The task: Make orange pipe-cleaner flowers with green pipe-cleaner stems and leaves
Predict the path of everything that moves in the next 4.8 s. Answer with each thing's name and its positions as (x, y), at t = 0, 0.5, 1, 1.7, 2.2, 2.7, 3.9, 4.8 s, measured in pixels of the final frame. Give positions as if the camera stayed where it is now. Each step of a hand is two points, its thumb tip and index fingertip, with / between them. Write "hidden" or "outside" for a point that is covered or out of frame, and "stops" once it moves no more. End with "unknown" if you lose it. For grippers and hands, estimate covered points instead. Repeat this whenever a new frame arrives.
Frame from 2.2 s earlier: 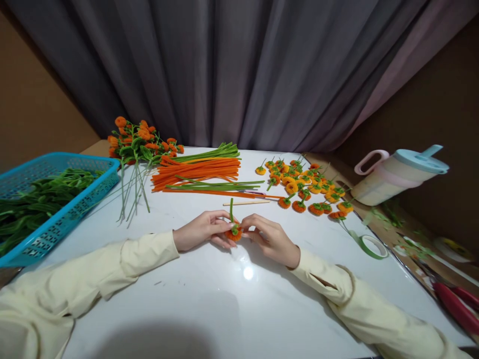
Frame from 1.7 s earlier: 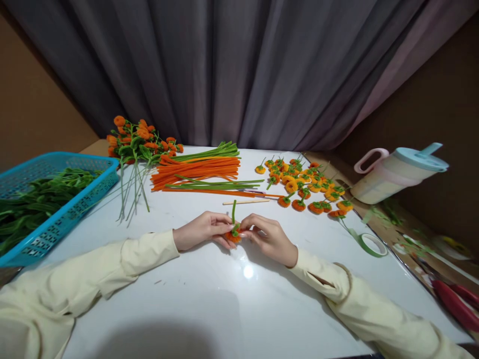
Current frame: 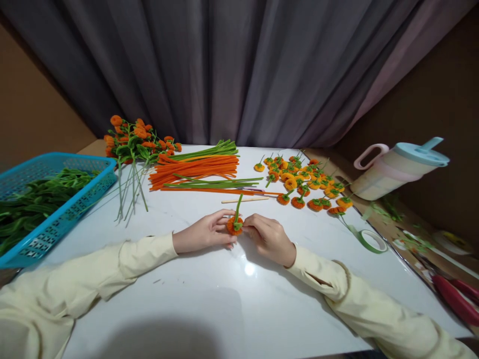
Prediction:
left hand: (238, 239)/(242, 219) (237, 235)/(239, 225) (239, 240)/(238, 232) (239, 242)/(236, 235) (238, 242)/(237, 239) (240, 235)/(242, 225) (235, 229)/(244, 220) (239, 236)/(241, 237)

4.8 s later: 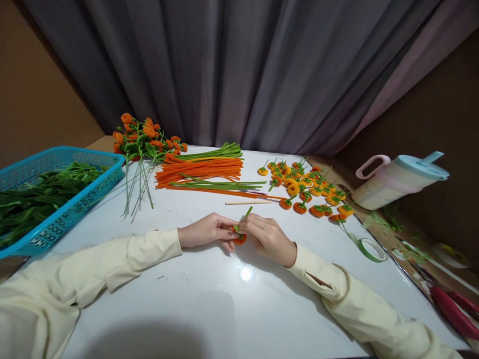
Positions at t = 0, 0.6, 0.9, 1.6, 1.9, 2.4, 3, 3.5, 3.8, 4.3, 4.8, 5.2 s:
thin wooden stick: (249, 203) (246, 204) (249, 202) (262, 212) (270, 218) (286, 230) (287, 246) (278, 249) (271, 250) (277, 259) (280, 255) (279, 260)
left hand: (243, 237)/(244, 239) (238, 241)/(248, 236) (237, 239)/(247, 234) (237, 238)/(239, 235) (238, 237)/(239, 234) (240, 234)/(237, 231) (239, 234)/(238, 229) (235, 236)/(244, 222) (240, 248)/(246, 225) (238, 244)/(247, 220) (235, 241)/(249, 217) (231, 232)/(247, 219)
right hand: (249, 229)/(239, 235) (246, 207)/(238, 203) (252, 206)/(243, 205) (264, 230)/(249, 235) (267, 230)/(250, 237) (265, 237)/(255, 240) (264, 243)/(252, 242) (243, 235)/(241, 235) (248, 245)/(238, 238) (242, 236)/(234, 236) stops

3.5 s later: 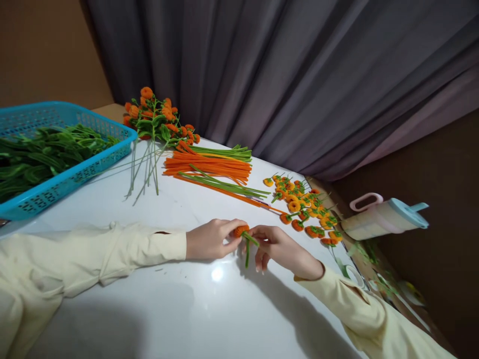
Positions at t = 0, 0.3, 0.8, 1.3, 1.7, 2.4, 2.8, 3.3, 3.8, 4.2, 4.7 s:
orange pipe-cleaner flower with green stem: (242, 233) (244, 237) (247, 239) (248, 236) (248, 235) (242, 228) (249, 228) (250, 237) (248, 240) (252, 242) (250, 245)
thin wooden stick: (284, 263) (279, 264) (285, 274) (289, 270) (289, 275) (283, 255) (279, 238) (284, 238) stops
left hand: (241, 241)/(251, 229) (244, 254)/(253, 232) (243, 250)/(256, 228) (243, 247)/(262, 227) (239, 237)/(257, 228) (242, 224)/(246, 227) (241, 230)/(257, 223) (241, 240)/(260, 232) (245, 237)/(253, 237) (252, 243)/(257, 237) (251, 245)/(254, 238)
right hand: (251, 243)/(248, 242) (256, 253)/(246, 245) (251, 244)/(243, 242) (253, 241)/(246, 243) (254, 244)/(244, 243) (262, 231)/(259, 232) (259, 229)/(255, 233) (256, 240)/(250, 249) (255, 241)/(248, 246) (256, 239)/(253, 245) (259, 245)/(255, 248)

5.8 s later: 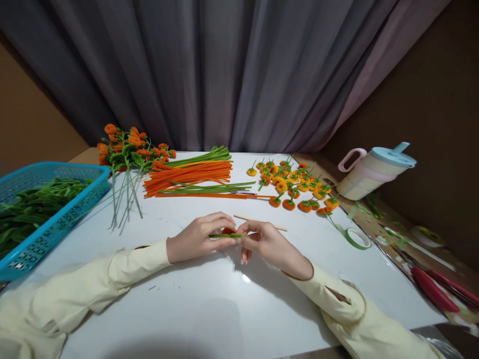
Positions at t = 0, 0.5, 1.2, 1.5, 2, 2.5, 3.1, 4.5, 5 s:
orange pipe-cleaner flower with green stem: (231, 236) (229, 239) (229, 239) (234, 236) (233, 233) (232, 236) (235, 233) (231, 233) (228, 225)
left hand: (235, 239)/(239, 234) (231, 229)/(227, 236) (231, 230)/(230, 237) (231, 233)/(236, 234) (235, 227)/(244, 229) (236, 228)/(242, 234) (238, 226)/(237, 222) (237, 231)/(243, 242) (229, 226)/(241, 221)
right hand: (235, 239)/(237, 240) (233, 237)/(237, 239) (241, 239)/(233, 238) (244, 235)/(237, 237) (248, 233)/(237, 234) (249, 249)/(238, 240) (255, 234)/(238, 230) (241, 250)/(235, 242) (242, 228)/(234, 234)

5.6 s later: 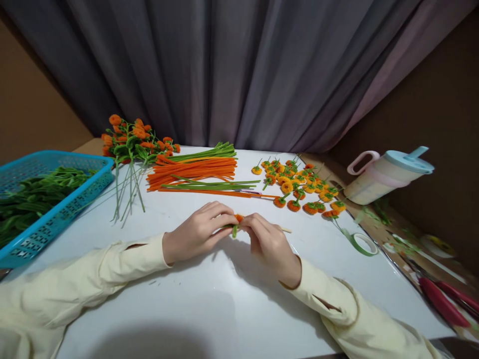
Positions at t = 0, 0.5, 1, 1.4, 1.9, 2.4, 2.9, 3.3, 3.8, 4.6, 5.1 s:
orange pipe-cleaner flower with green stem: (237, 221) (235, 225) (238, 217) (237, 218) (240, 212) (240, 212) (237, 219) (233, 233) (237, 225) (236, 227) (235, 229)
left hand: (230, 229)/(241, 228) (233, 234)/(238, 228) (239, 222)/(237, 237) (238, 222)/(240, 228) (241, 215)/(238, 230) (240, 217)/(237, 232) (242, 225)/(244, 216) (231, 222)/(238, 230) (234, 222)/(228, 212) (238, 224)/(244, 222) (237, 223)/(239, 234)
right hand: (249, 227)/(239, 232) (241, 224)/(243, 232) (256, 223)/(243, 229) (243, 219)/(245, 226) (246, 215)/(245, 224) (246, 215)/(247, 221) (245, 223)/(246, 228) (240, 228)/(242, 233) (243, 224)/(245, 231) (241, 227)/(245, 229) (238, 236)/(241, 229)

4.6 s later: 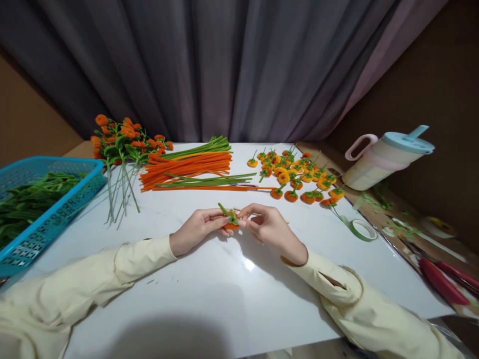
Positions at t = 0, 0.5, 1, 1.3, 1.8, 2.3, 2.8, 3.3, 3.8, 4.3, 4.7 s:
left hand: (233, 218)/(239, 215) (232, 216)/(235, 228) (228, 217)/(229, 214) (226, 217)/(227, 219) (227, 215)/(228, 218) (224, 215)/(228, 220) (224, 216)/(223, 223) (231, 218)/(234, 221) (232, 222)/(233, 221) (231, 233)/(231, 224) (231, 232)/(229, 225)
right hand: (236, 221)/(240, 222) (233, 230)/(236, 223) (233, 228)/(234, 224) (231, 229)/(230, 225) (230, 226)/(230, 222) (228, 229)/(230, 224) (225, 234)/(229, 228) (227, 230)/(237, 225) (241, 221)/(231, 224) (244, 221)/(235, 228) (247, 221)/(236, 229)

